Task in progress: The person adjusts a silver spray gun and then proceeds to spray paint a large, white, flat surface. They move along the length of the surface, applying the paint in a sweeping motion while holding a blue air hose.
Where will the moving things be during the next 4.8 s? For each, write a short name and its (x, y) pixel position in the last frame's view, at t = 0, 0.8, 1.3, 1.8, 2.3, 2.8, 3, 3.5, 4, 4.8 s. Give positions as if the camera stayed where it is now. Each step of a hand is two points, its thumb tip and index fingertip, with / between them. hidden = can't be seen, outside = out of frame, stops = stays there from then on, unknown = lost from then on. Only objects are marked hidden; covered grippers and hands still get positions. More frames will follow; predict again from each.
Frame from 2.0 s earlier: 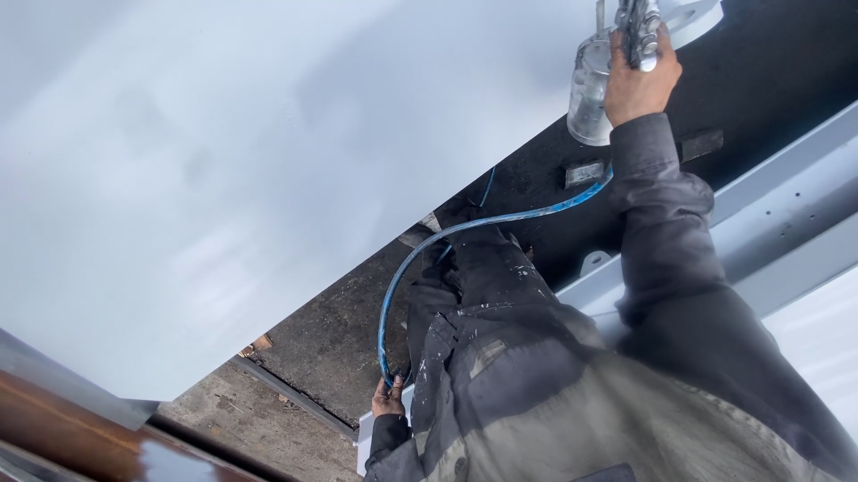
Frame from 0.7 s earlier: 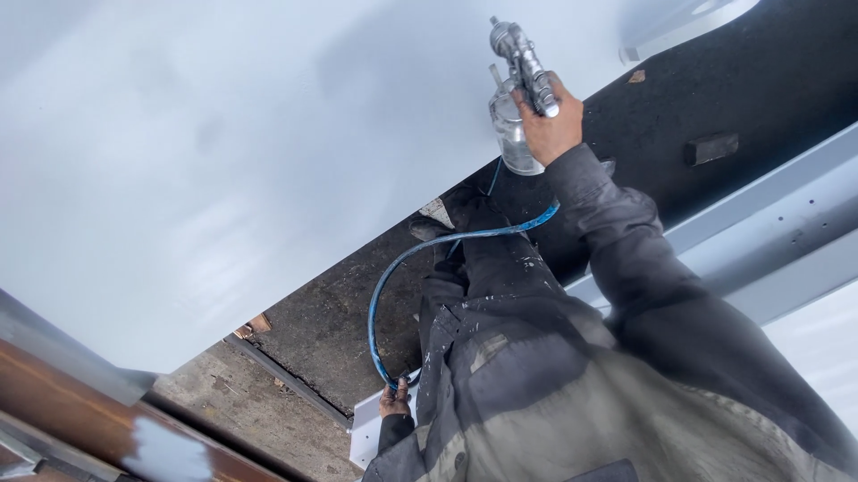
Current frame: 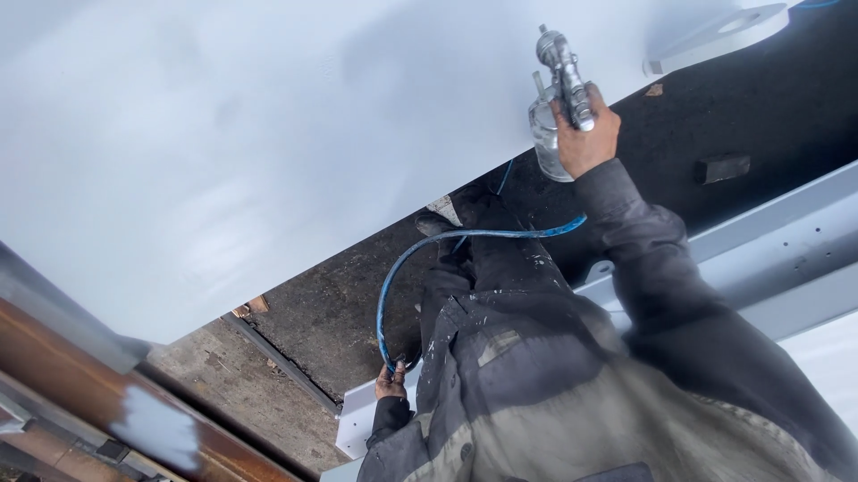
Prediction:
silver spray gun: (560, 96) (509, 99) (687, 72) (441, 146) (491, 126) (688, 78) (622, 96) (415, 168) (535, 122) (506, 152)
blue air hose: (436, 237) (425, 243) (472, 230) (407, 258) (420, 251) (470, 228) (456, 237) (398, 266) (435, 248) (423, 253)
left hand: (400, 362)/(398, 359) (404, 371)/(407, 370) (407, 361)/(404, 356) (407, 374)/(409, 373) (403, 371)/(405, 372) (403, 362)/(400, 359) (403, 361)/(401, 359) (406, 374)/(408, 375) (400, 367)/(399, 365) (402, 366)/(403, 368)
right hand: (557, 108)/(572, 90) (506, 109)/(517, 93) (686, 64)/(704, 51) (438, 163)/(450, 149) (488, 137)/(499, 123) (687, 61)/(706, 49) (619, 91)/(635, 79) (413, 186)/(424, 170) (530, 130)/(545, 116) (504, 165)/(516, 149)

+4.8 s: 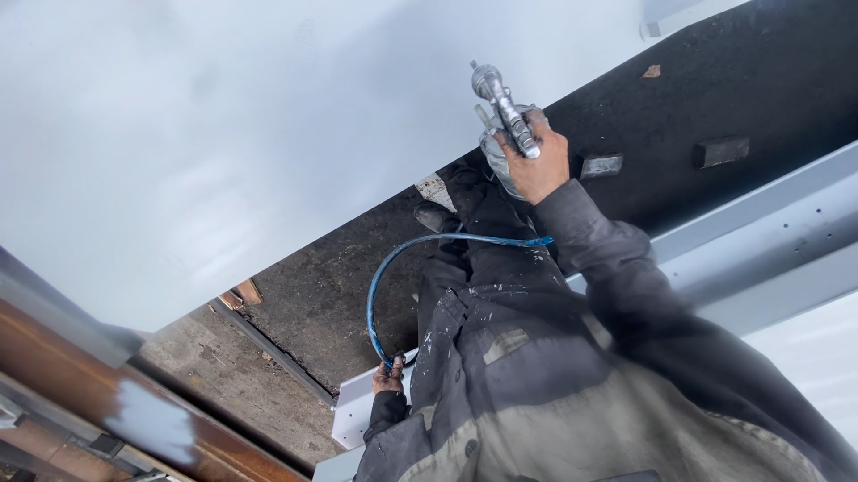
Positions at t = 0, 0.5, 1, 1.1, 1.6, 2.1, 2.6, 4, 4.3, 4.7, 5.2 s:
silver spray gun: (504, 123) (457, 141) (660, 82) (680, 82) (485, 140) (405, 186) (601, 117) (610, 125) (656, 124) (485, 195) (594, 154)
blue air hose: (418, 240) (406, 252) (449, 220) (451, 214) (411, 245) (382, 261) (432, 232) (444, 230) (457, 224) (411, 244) (442, 236)
left hand: (398, 357)/(399, 358) (401, 364)/(404, 364) (385, 346)/(383, 343) (383, 344)/(381, 341) (394, 352)/(392, 355) (394, 361)/(392, 362) (384, 351)/(382, 349) (385, 341)/(381, 343) (384, 341)/(382, 338) (380, 345)/(378, 345) (379, 343)/(376, 343)
right hand: (502, 138)/(515, 119) (460, 158)/(470, 142) (660, 73)/(680, 61) (679, 73)/(702, 57) (474, 150)/(493, 140) (396, 205)/(409, 182) (595, 122)/(613, 107) (596, 119)/(622, 112) (652, 112)/(667, 106) (485, 211)/(495, 196) (586, 160)/(601, 146)

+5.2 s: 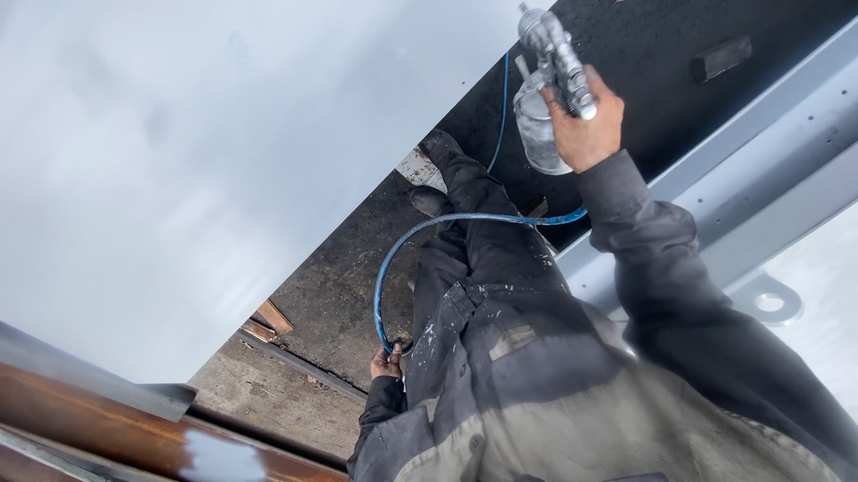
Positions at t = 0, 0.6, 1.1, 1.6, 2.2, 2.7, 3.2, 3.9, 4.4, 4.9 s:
silver spray gun: (554, 83) (529, 100) (442, 176) (634, 61) (466, 160) (494, 160) (622, 85) (445, 214) (591, 91) (472, 184)
blue air hose: (437, 220) (436, 220) (407, 241) (445, 204) (410, 241) (418, 241) (444, 212) (404, 258) (443, 220) (417, 246)
left hand: (398, 343)/(396, 344) (399, 341)/(398, 340) (400, 346)/(398, 350) (390, 339)/(391, 337) (401, 344)/(399, 349) (399, 345)/(397, 350) (393, 343)/(391, 343) (407, 352)/(405, 358) (403, 343)/(400, 346) (408, 345)/(405, 350)
right hand: (547, 92)/(559, 71) (521, 112)/(536, 97) (445, 194)/(457, 177) (624, 43)/(646, 27) (461, 179)/(478, 166) (482, 173)/(498, 160) (613, 78)/(634, 59) (451, 233)/(461, 212) (575, 99)/(596, 84) (470, 206)/(484, 189)

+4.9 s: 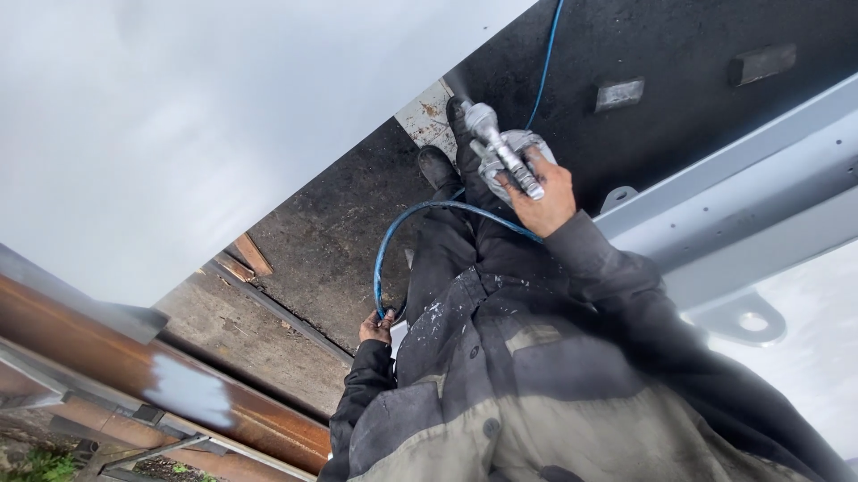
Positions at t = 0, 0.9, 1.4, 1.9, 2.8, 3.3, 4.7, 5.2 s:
silver spray gun: (504, 153) (649, 149) (465, 223) (593, 166) (494, 223) (651, 163) (531, 199) (588, 168)
blue air hose: (418, 208) (447, 194) (397, 225) (443, 206) (402, 225) (447, 195) (408, 211) (433, 201)
left hand: (394, 308)/(390, 313) (385, 312)/(382, 312) (391, 317)/(386, 319) (394, 314)/(389, 316) (393, 314)/(386, 317) (384, 307)/(378, 309) stops
right hand: (498, 178)/(516, 161) (632, 150)/(653, 139) (463, 242)/(478, 219) (575, 178)/(597, 170) (495, 242)/(506, 225) (627, 165)/(651, 162) (523, 216)/(538, 207) (569, 185)/(587, 180)

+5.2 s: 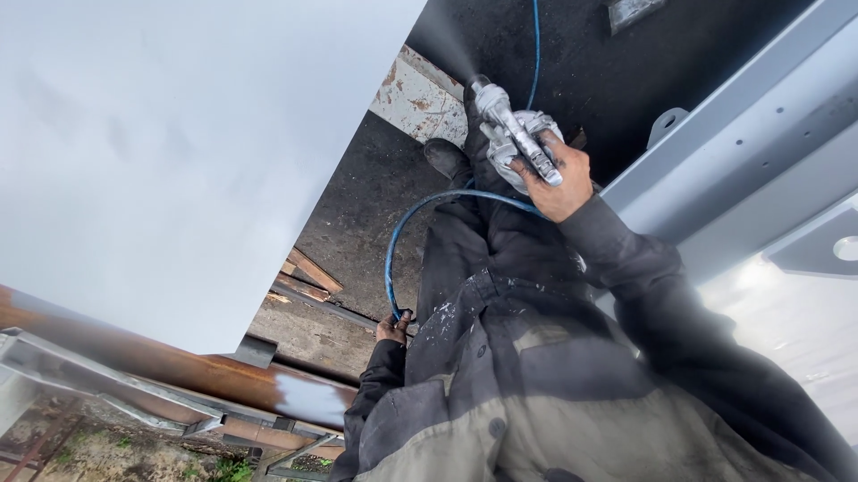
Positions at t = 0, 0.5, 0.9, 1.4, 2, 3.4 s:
silver spray gun: (516, 137) (654, 20) (629, 48) (586, 30) outside (521, 51)
blue air hose: (432, 198) (446, 160) (420, 162) (446, 156) (409, 156) (474, 174)
left hand: (411, 310)/(404, 316) (399, 295)/(389, 298) (385, 290)/(378, 292) (382, 280)/(373, 278) (363, 289)/(362, 280) (369, 279)/(364, 266)
right hand: (500, 162)/(521, 150) (625, 54)/(652, 26) (605, 70)/(634, 60) (558, 38)/(597, 27) (460, 22)/outside (531, 65)/(559, 54)

